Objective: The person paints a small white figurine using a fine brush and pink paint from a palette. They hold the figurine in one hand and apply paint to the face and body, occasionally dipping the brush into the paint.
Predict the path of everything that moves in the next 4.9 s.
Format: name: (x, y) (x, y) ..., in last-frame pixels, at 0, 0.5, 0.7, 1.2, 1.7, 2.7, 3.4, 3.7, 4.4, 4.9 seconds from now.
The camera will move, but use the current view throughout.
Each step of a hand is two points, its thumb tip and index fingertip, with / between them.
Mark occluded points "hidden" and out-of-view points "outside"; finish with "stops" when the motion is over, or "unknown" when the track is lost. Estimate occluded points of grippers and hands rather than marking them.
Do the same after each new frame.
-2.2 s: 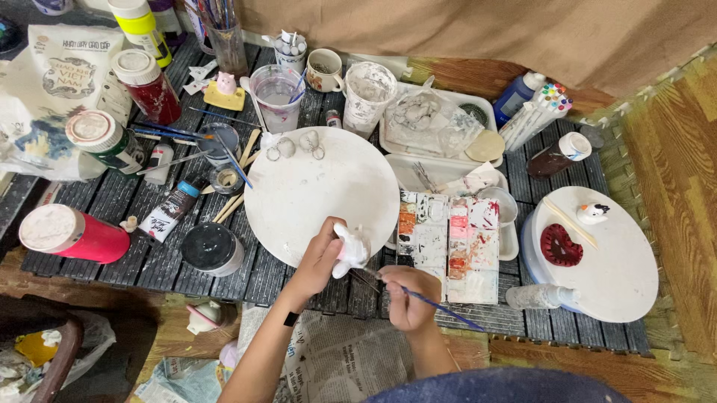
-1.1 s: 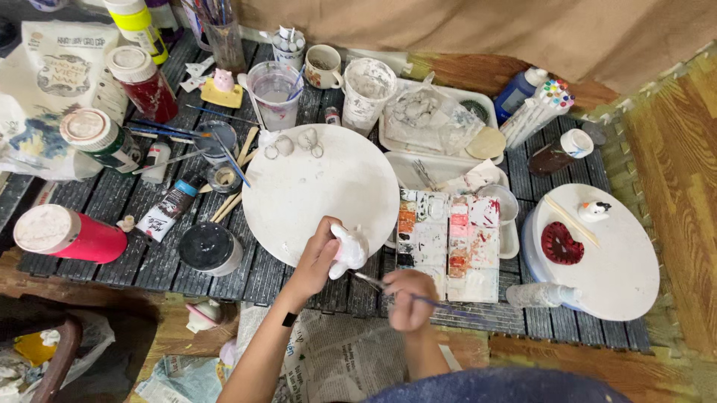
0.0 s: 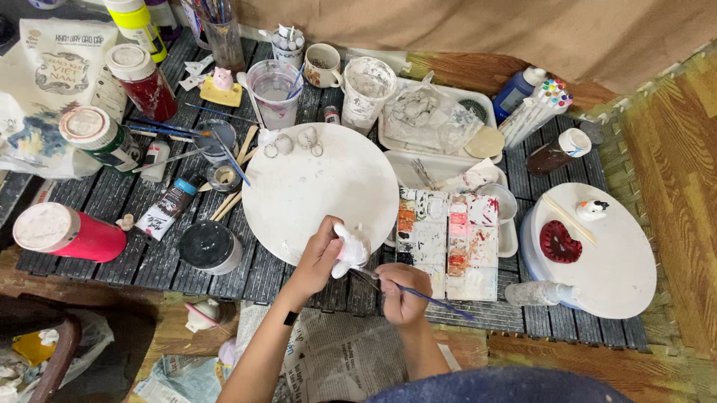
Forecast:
blue-handled fine paintbrush: (413, 292) (418, 286) (424, 306) (421, 290) (403, 300) (409, 284) (431, 254) (430, 216) (417, 237) (424, 234)
right hand: (389, 277)/(386, 275) (395, 272)/(390, 268) (403, 290)/(400, 285) (398, 278)/(388, 275) (378, 290)/(375, 289) (385, 282)/(378, 280) (426, 254)/(412, 259) (424, 215)/(409, 223) (401, 238)/(396, 244) (411, 228)/(399, 243)

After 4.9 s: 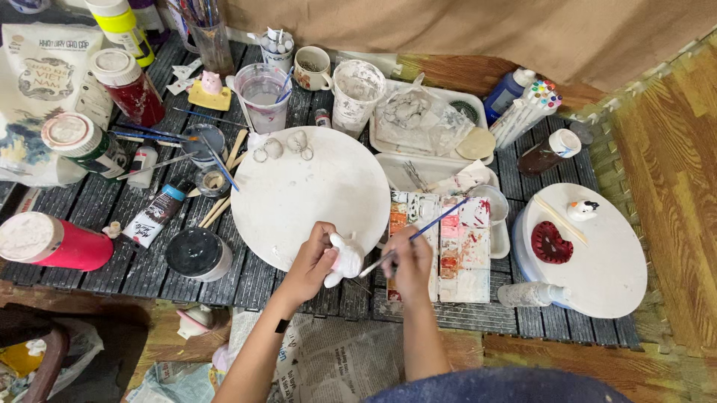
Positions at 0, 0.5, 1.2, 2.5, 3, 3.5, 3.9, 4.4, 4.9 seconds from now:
small white figurine: (345, 260) (346, 261) (348, 263) (346, 261) (348, 261) (347, 261) (349, 261) (324, 248) (312, 244)
blue-handled fine paintbrush: (414, 236) (416, 234) (413, 226) (421, 283) (414, 265) (419, 260) (409, 266) (457, 256) (496, 299)
left hand: (336, 249)/(336, 238) (337, 250)/(335, 240) (340, 254)/(336, 242) (335, 249)/(334, 239) (338, 252)/(334, 242) (338, 253)/(335, 242) (339, 253)/(336, 242) (319, 239)/(327, 226) (282, 222)/(316, 229)
right hand: (401, 231)/(389, 246) (397, 234)/(388, 245) (401, 224)/(391, 235) (401, 276)/(392, 271) (390, 261)/(379, 269) (395, 255)/(383, 262) (382, 261)/(376, 268) (446, 248)/(432, 249) (481, 287)/(478, 286)

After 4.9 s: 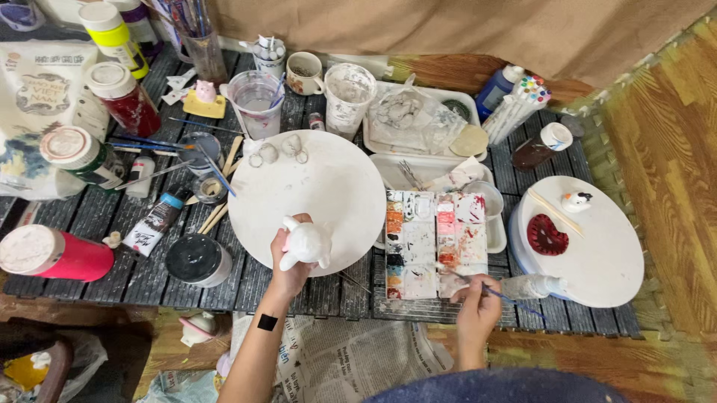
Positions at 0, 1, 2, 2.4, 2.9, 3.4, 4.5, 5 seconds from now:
small white figurine: (306, 244) (312, 246) (318, 247) (323, 248) (321, 246) (311, 239) (315, 242) (317, 242)
blue-handled fine paintbrush: (491, 291) (518, 304) (421, 267) (406, 221) (410, 245) (370, 309) (390, 282) (389, 263)
left hand: (276, 224)/(310, 229) (287, 228)/(313, 225) (301, 228)/(322, 230) (302, 230)/(323, 230) (299, 230)/(322, 229) (287, 224)/(312, 224) (293, 227)/(316, 226) (294, 227)/(316, 225)
right hand: (476, 280)/(473, 280) (505, 296)/(500, 297) (402, 263)/(398, 264) (391, 219)/(383, 224) (391, 240)/(382, 242) (354, 288)/(354, 282) (370, 264)/(360, 258) (374, 248)/(366, 242)

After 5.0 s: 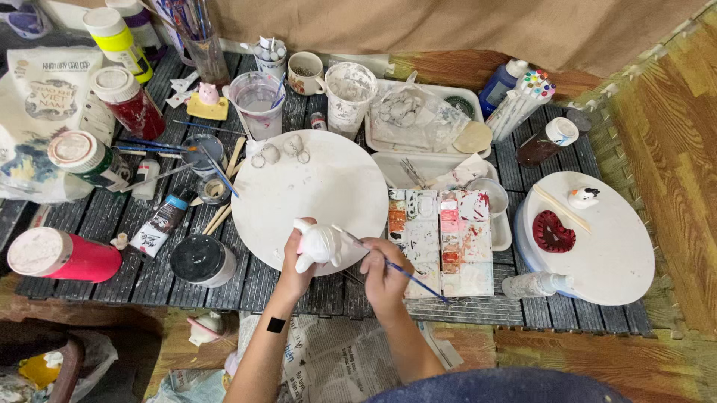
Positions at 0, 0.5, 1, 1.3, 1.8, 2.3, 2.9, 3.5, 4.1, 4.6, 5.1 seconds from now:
small white figurine: (319, 244) (319, 244) (318, 245) (321, 245) (323, 247) (325, 249) (329, 251) (336, 249) (339, 254) (338, 255) (332, 253)
blue-handled fine paintbrush: (391, 264) (405, 286) (391, 307) (387, 270) (398, 302) (397, 304) (408, 300) (405, 304) (411, 295) (405, 302) (412, 290)
left hand: (296, 229)/(318, 227) (293, 229)/(317, 225) (297, 232)/(319, 228) (298, 233)/(320, 228) (300, 234)/(319, 233) (300, 235)/(320, 234) (310, 240)/(323, 233) (319, 240)/(325, 231) (327, 245)/(324, 230) (325, 246)/(324, 230) (313, 243)/(324, 234)
right hand: (376, 249)/(367, 243) (379, 267)/(367, 263) (368, 284)/(364, 277) (364, 253)/(360, 247) (374, 285)/(369, 281) (381, 288)/(372, 282) (395, 287)/(381, 283) (384, 284)/(377, 280) (393, 279)/(381, 275) (388, 286)/(378, 281) (396, 275)/(383, 269)

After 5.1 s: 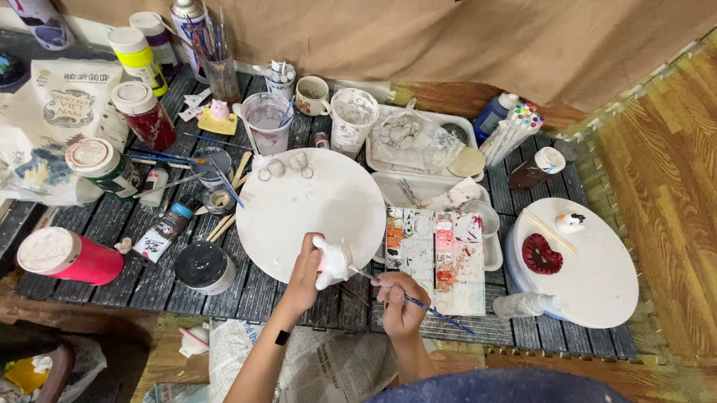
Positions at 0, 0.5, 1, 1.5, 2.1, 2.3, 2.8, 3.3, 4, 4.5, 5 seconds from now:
blue-handled fine paintbrush: (410, 299) (414, 315) (414, 305) (408, 307) (415, 267) (422, 267) (420, 277) (411, 292) (408, 305) (411, 298) (421, 298)
left hand: (317, 250)/(327, 244) (325, 255)/(327, 241) (324, 254)/(328, 245) (329, 257)/(329, 247) (332, 256)/(330, 247) (331, 256)/(329, 248) (329, 257)/(328, 247) (319, 252)/(325, 243) (315, 248)/(324, 244) (325, 255)/(327, 245) (329, 256)/(329, 246)
right hand: (396, 284)/(383, 278) (396, 299)/(382, 293) (398, 292)/(382, 292) (387, 286)/(379, 281) (393, 261)/(382, 266) (414, 258)/(401, 262) (410, 268)/(395, 272) (402, 282)/(386, 287) (391, 294)/(379, 283) (394, 279)/(384, 270) (409, 288)/(392, 283)

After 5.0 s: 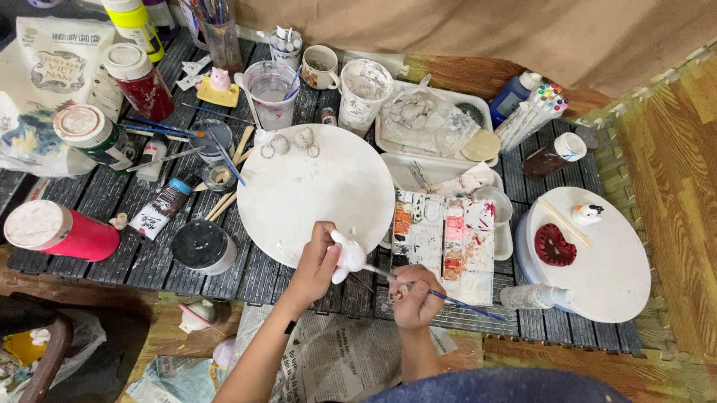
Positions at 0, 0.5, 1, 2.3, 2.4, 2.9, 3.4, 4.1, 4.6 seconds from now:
blue-handled fine paintbrush: (432, 292) (427, 290) (412, 293) (399, 302) (399, 303) (400, 309) (412, 308) (423, 290) (424, 256)
right hand: (421, 282)/(401, 275) (411, 278)/(395, 270) (398, 278)/(386, 271) (379, 286)/(372, 271) (378, 287)/(372, 272) (380, 292)/(373, 278) (392, 293)/(383, 282) (403, 273)/(388, 274) (407, 247)/(392, 253)

